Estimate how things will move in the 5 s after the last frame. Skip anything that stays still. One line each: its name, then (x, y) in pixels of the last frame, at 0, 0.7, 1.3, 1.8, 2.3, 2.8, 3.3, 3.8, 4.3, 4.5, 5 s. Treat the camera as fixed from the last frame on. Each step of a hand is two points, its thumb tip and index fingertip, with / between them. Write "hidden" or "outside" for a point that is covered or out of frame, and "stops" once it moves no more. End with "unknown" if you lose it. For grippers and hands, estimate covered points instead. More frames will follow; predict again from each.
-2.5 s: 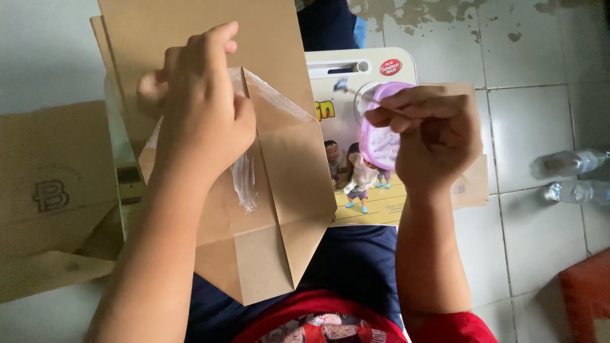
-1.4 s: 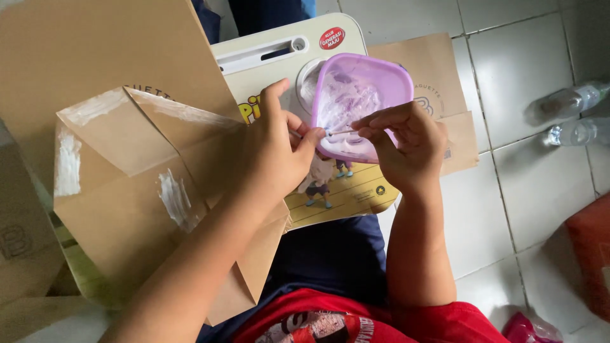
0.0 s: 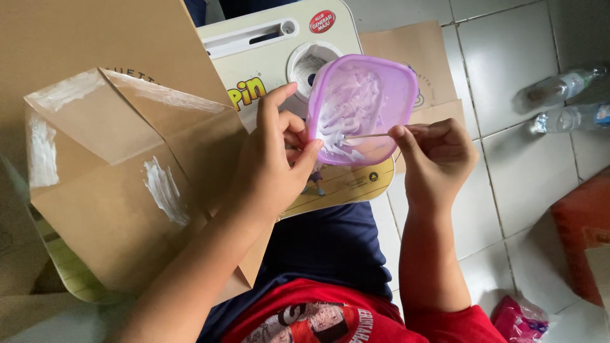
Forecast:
thin wooden glue applicator stick: (374, 135) (371, 123) (371, 117) (324, 145) (128, 312) outside outside outside outside outside outside
purple plastic glue container: (362, 110) (344, 89) stops
brown paper bag with unfolded, glue-smeared base: (157, 176) (157, 176) (157, 176) (157, 176) (157, 176) (163, 187) (158, 186) (160, 184) (160, 183) (159, 180) (163, 179)
left hand: (317, 144)/(295, 91) (218, 161)/(200, 124) (50, 310)/(26, 335) outside (182, 320)/(191, 315) (191, 319)/(201, 319) (183, 317)/(193, 315) (189, 312)/(191, 317) (192, 308)/(195, 312) (192, 308)/(197, 312) (197, 306)/(200, 306)
right hand: (395, 128)/(415, 142) (417, 114)/(425, 135) (420, 103)/(425, 132) (372, 125)/(374, 148) (143, 322)/(171, 281) outside/(97, 324) outside/(82, 318) outside/(85, 327) outside/(95, 325) outside/(76, 325) outside/(94, 336)

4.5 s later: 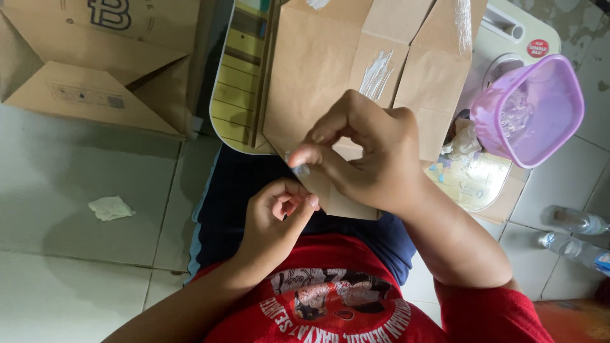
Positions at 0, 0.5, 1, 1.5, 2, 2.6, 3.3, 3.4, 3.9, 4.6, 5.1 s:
thin wooden glue applicator stick: (301, 168) (310, 180) (328, 189) (337, 188) (334, 171) (331, 169) (597, 164) outside (572, 101) (539, 86) (554, 93)
purple plastic glue container: (530, 111) (530, 111) (530, 111) (530, 111) (530, 111) (530, 111) (530, 111) (530, 111) (528, 110) (517, 109) (523, 111)
brown paper bag with unfolded, glue-smeared base: (370, 74) (369, 76) (369, 77) (369, 76) (368, 75) (368, 74) (360, 63) stops
left hand: (315, 199)/(311, 206) (315, 200)/(311, 202) (322, 207)/(318, 206) (328, 214)/(325, 213) (332, 214)/(328, 217) (331, 213)/(327, 217) (342, 289)/(367, 264) (426, 266)/(442, 248) (495, 100)/(490, 86) (479, 100)/(477, 86) (481, 96)/(483, 85)
right hand: (288, 157)/(318, 143) (309, 176)/(334, 162) (328, 178)/(354, 170) (346, 187)/(372, 174) (350, 180)/(371, 167) (339, 172)/(362, 167) outside outside (580, 112)/(595, 125) (542, 95)/(558, 105) (580, 104)/(588, 116)

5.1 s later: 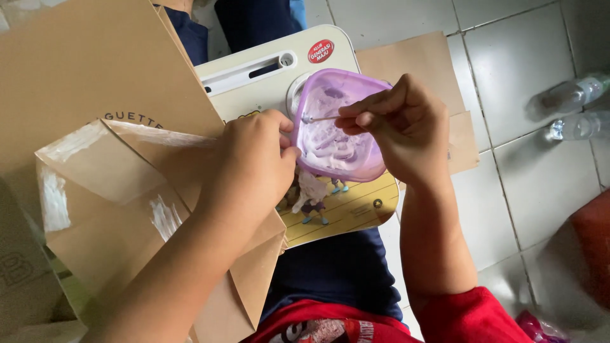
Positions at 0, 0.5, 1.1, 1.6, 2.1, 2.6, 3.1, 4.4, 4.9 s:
thin wooden glue applicator stick: (330, 118) (350, 111) (347, 124) (339, 251) (269, 322) (263, 329) (267, 341) (285, 294) (288, 279)
brown paper bag with unfolded, glue-smeared base: (157, 208) (157, 208) (157, 208) (157, 208) (173, 211) stops
left hand: (289, 148)/(289, 132) (273, 255)/(268, 233) outside (271, 336)/(284, 302) (261, 311)/(282, 312) (265, 314)/(277, 313) (260, 316)/(273, 315) (256, 317)/(278, 312) (256, 317)/(279, 311)
right hand: (358, 111)/(377, 114) (378, 105)/(403, 114) (393, 113)/(412, 118) (396, 246)/(405, 235) (276, 310)/(307, 301) (276, 336)/(306, 342) outside (308, 314)/(341, 319) (310, 298)/(347, 314)

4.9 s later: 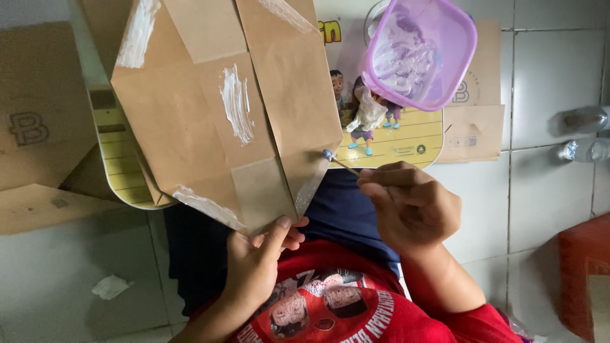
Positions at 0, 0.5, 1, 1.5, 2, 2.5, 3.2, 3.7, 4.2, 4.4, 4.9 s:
thin wooden glue applicator stick: (347, 167) (341, 175) (340, 191) (341, 198) (346, 185) (360, 167) (330, 210) (348, 173) (427, 104) (449, 44) (409, 24)
brown paper bag with unfolded, glue-smeared base: (229, 97) (229, 97) (230, 97) (229, 100) (231, 100) (232, 100) (231, 100) (233, 98) (240, 92) (238, 93) (231, 91)
left hand: (285, 219)/(304, 223) (286, 219)/(304, 223) (287, 220)/(305, 224) (285, 221)/(303, 227) (286, 221)/(304, 227) (288, 221)/(304, 225) (288, 219)/(302, 225) (287, 219)/(304, 225) (281, 234)/(301, 240) (296, 236)/(296, 228) (299, 209)/(303, 197)
right hand: (364, 189)/(402, 205) (358, 192)/(391, 204) (364, 201)/(400, 211) (366, 209)/(405, 218) (361, 201)/(395, 217) (378, 182)/(415, 201) (350, 215)/(382, 219) (359, 189)/(398, 209) (467, 117)/(492, 141) (457, 57)/(481, 70) (414, 36)/(438, 47)

